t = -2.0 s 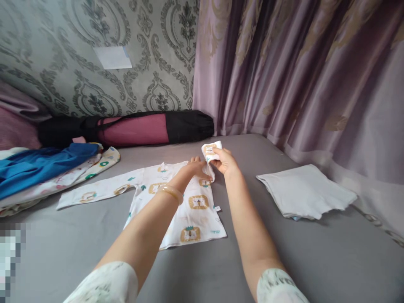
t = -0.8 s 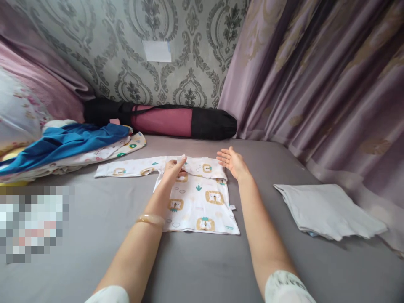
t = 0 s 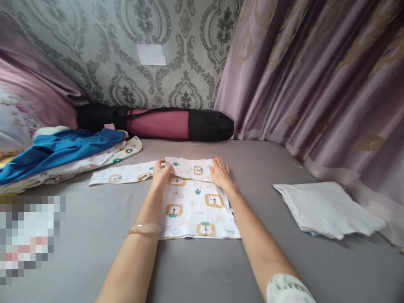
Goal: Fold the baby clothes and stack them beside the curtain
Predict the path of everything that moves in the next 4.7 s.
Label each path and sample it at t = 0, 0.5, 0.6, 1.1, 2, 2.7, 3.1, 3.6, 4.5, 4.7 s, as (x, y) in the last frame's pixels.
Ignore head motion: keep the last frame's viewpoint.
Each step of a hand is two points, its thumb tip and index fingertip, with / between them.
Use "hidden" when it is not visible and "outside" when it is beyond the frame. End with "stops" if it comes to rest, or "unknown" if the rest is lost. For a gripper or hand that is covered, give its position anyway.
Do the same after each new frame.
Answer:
white lion-print baby shirt: (194, 197) (194, 197) (194, 197) (195, 198) (186, 197) (186, 198) (185, 198) (189, 196) stops
left hand: (172, 167)/(169, 160) (171, 171)/(176, 164) (171, 171)/(176, 164) (181, 170)/(182, 165) (162, 164)/(161, 156) (156, 166)/(154, 158) (157, 167)/(154, 159) (171, 166)/(170, 159) (229, 222)/(221, 202) (229, 231)/(226, 208)
right hand: (211, 167)/(212, 160) (208, 169)/(215, 162) (208, 170)/(215, 162) (202, 169)/(210, 160) (188, 172)/(192, 164) (167, 167)/(172, 162) (167, 167)/(172, 160) (201, 168)/(200, 159) (223, 186)/(225, 187) (223, 186)/(226, 188)

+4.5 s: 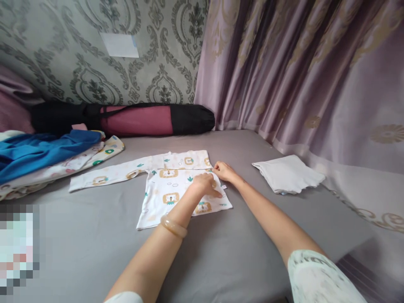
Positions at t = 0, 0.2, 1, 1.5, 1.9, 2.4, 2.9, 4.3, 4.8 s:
left hand: (221, 197)/(212, 183) (222, 204)/(217, 187) (173, 170)/(175, 166) (125, 163)/(124, 161) (101, 173)/(82, 180) (98, 179)/(73, 185) (96, 163)/(94, 160) unknown
right hand: (212, 170)/(214, 171) (212, 170)/(215, 171) (193, 158)/(199, 151) (163, 167)/(163, 159) (154, 167)/(156, 163) (150, 173)/(146, 174) (153, 162)/(152, 161) (189, 143)/(179, 150) (190, 149)/(187, 148)

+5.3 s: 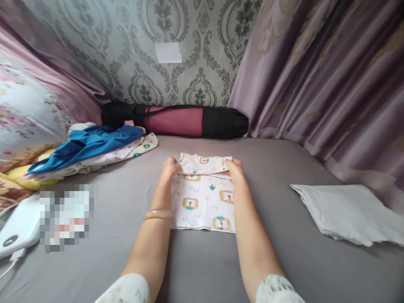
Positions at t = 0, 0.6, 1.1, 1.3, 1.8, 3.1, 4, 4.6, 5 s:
left hand: (181, 165)/(178, 164) (181, 159)/(178, 162) (181, 159)/(177, 161) (179, 159)/(177, 160) (196, 164)/(194, 159) (194, 158)/(186, 152) (204, 166)/(200, 157) (201, 165)/(198, 158) (198, 165)/(196, 158)
right hand: (223, 162)/(222, 159) (226, 165)/(224, 165) (227, 166)/(227, 165) (230, 164)/(230, 160) (199, 167)/(199, 160) (216, 162)/(220, 156) (210, 165)/(212, 157) (203, 166)/(204, 159) (203, 166)/(205, 159)

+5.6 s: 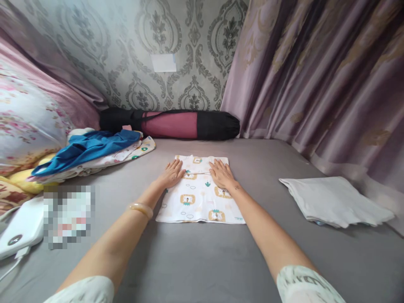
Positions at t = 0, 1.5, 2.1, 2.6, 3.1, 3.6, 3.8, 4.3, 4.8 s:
white lion-print baby shirt: (201, 189) (202, 191) (202, 182) (201, 175) (203, 172) stops
left hand: (184, 170)/(182, 162) (169, 211)/(165, 202) (164, 198)/(171, 183) (176, 169)/(174, 173) (174, 160)/(176, 162) (177, 157)/(176, 157) (177, 156)/(176, 158) (176, 158)/(174, 162) (179, 156)/(174, 156)
right hand: (211, 170)/(210, 163) (240, 210)/(236, 199) (242, 200)/(234, 191) (231, 175)/(232, 180) (232, 166)/(231, 169) (229, 160)/(230, 163) (229, 160)/(231, 163) (229, 161)/(232, 164) (233, 158)/(233, 162)

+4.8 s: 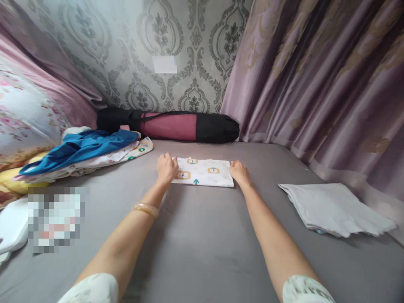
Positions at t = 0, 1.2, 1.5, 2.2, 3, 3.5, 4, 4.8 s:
left hand: (176, 158)/(172, 157) (195, 168)/(190, 160) (187, 166)/(180, 160) (181, 164)/(176, 159) (192, 166)/(188, 159) (197, 170)/(195, 162) (200, 171)/(200, 164) (176, 159)/(179, 155)
right hand: (231, 162)/(232, 165) (202, 170)/(202, 163) (209, 169)/(212, 162) (219, 167)/(224, 162) (208, 166)/(211, 159) (205, 168)/(206, 162) unknown

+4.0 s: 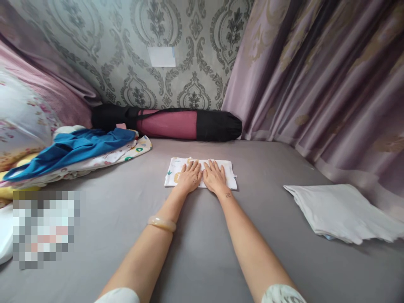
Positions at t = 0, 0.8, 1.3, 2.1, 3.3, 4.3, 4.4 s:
left hand: (202, 172)/(201, 165) (175, 159)/(178, 155) (164, 157)/(169, 155) (160, 155)/(164, 156) (190, 167)/(190, 162) (183, 165)/(185, 163) (180, 164)/(183, 161)

